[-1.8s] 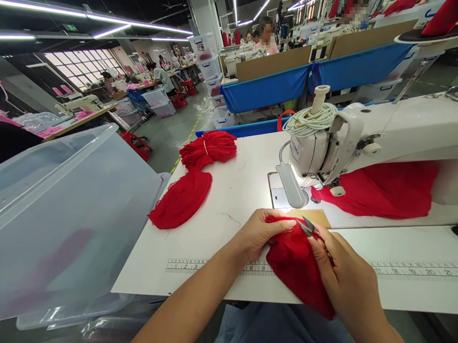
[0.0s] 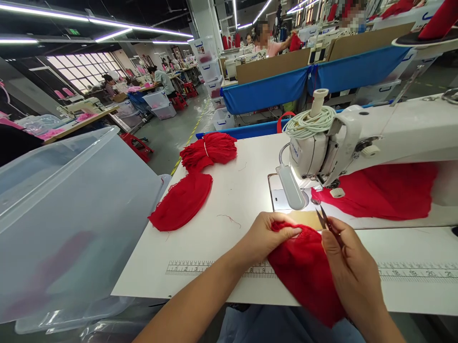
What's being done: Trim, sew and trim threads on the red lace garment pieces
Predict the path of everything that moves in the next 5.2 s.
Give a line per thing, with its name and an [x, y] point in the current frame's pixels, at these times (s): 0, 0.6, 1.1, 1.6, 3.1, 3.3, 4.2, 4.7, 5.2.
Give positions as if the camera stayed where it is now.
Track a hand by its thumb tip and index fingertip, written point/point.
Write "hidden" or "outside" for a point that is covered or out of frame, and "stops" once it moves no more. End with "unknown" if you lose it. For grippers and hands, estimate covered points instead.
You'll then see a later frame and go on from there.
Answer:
red lace fabric piece: [305, 268] [303, 268] [302, 266] [300, 265] [304, 273] [306, 274] stops
metal thread snips: [331, 230] [325, 232] [325, 239] [324, 245] [336, 241] [334, 238] [330, 238] stops
left hand: [310, 233]/[306, 238] [303, 226]/[296, 235] [302, 228]/[300, 229] [303, 227]/[298, 230] [309, 233]/[299, 237] [309, 234]/[300, 237] [307, 236]/[299, 236] [306, 234]/[300, 236] [305, 234]/[303, 234]
right hand: [321, 229]/[319, 224] [311, 229]/[311, 238] [320, 241]/[315, 223] [317, 241]/[316, 229] [310, 234]/[314, 236] [316, 229]/[317, 236] unknown

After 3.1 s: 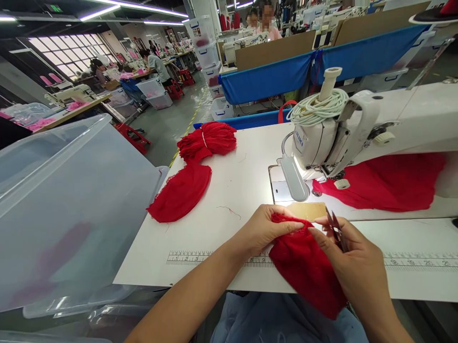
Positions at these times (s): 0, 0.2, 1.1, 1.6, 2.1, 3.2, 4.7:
metal thread snips: [337, 232] [335, 229] [332, 229] [330, 230] [330, 233] [326, 235] [313, 230]
left hand: [311, 225]/[300, 229] [311, 226]/[301, 228] [309, 228]/[300, 228] [308, 226]/[301, 228] [307, 226]/[304, 225] [303, 220]/[295, 225] [303, 220]/[294, 227]

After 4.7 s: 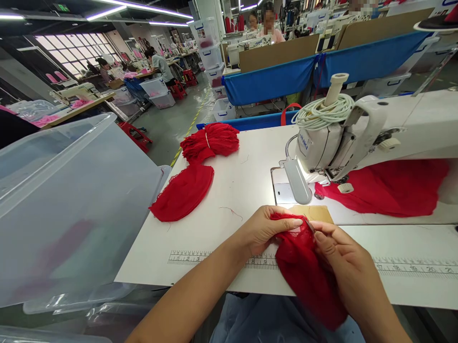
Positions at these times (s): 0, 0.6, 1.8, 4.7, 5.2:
metal thread snips: [316, 233] [333, 239] [326, 238] hidden [309, 214]
left hand: [307, 223]/[297, 230] [305, 221]/[294, 230] [306, 222]/[297, 230] [302, 209]/[291, 215] [314, 221]/[297, 221]
right hand: [315, 232]/[306, 227] [322, 236]/[321, 225] [316, 236]/[315, 224] unknown

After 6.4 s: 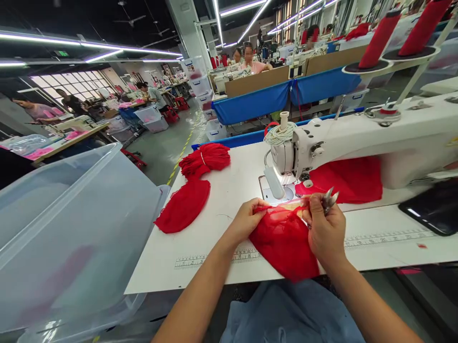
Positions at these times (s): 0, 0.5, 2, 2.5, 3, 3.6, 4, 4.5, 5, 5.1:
red lace fabric piece: [285, 240] [286, 249] [281, 253] [280, 253] [280, 251] [283, 247] [283, 243] [284, 244] [287, 249] [284, 250]
metal thread snips: [328, 202] [311, 207] [284, 223] [284, 226] [286, 228] [300, 220] [303, 221] stops
left hand: [270, 211]/[270, 210] [288, 216]/[284, 221] [275, 202]/[277, 217] [274, 191]/[272, 206] [265, 189]/[264, 204] [144, 232]/[139, 259] [215, 307]/[219, 310] [278, 215]/[273, 203] [265, 202]/[263, 207] [261, 204]/[259, 209]
right hand: [310, 195]/[310, 204] [291, 206]/[291, 205] [286, 225]/[278, 218] [285, 228]/[275, 222] [291, 229]/[280, 228] [290, 220]/[290, 225] [295, 220]/[294, 220] [301, 222]/[300, 222] stops

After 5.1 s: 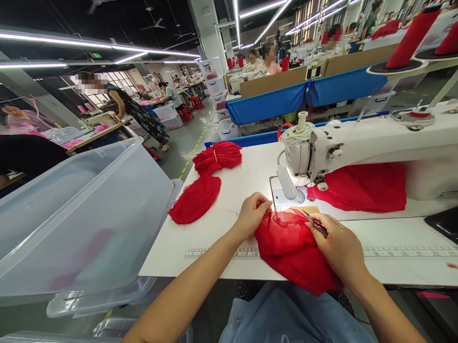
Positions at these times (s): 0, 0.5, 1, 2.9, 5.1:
red lace fabric piece: [293, 251] [288, 251] [289, 249] [299, 246] [255, 277]
metal thread snips: [317, 225] [312, 224] [318, 221] [376, 234] [352, 232]
left hand: [272, 203]/[269, 207] [279, 206]/[279, 206] [280, 216]/[279, 212] [227, 282]/[227, 290] [239, 263]/[254, 260]
right hand: [312, 223]/[308, 223] [298, 220]/[297, 221] [307, 218]/[302, 220] [371, 236]/[366, 225] [289, 261]/[271, 235]

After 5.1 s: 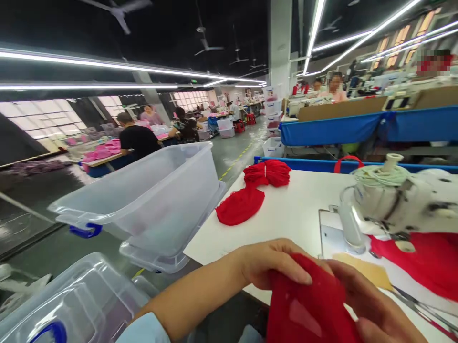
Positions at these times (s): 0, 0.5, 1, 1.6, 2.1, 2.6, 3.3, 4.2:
red lace fabric piece: [309, 307] [331, 306] [360, 311] [361, 309] [365, 279] [379, 283] [381, 292] [332, 282]
left hand: [306, 281]/[315, 288] [335, 261]/[337, 258] [346, 254]/[327, 243] [347, 257]/[340, 259] [349, 251]/[349, 243] [365, 266]/[361, 255] [367, 261]/[367, 264] [321, 259]/[312, 253]
right hand: [348, 313]/[324, 273] [350, 283]/[340, 278] [390, 287]/[377, 285] [390, 282]/[379, 283] [359, 292]/[361, 282] [393, 300]/[384, 291] [387, 293]/[382, 298] [365, 314]/[349, 303]

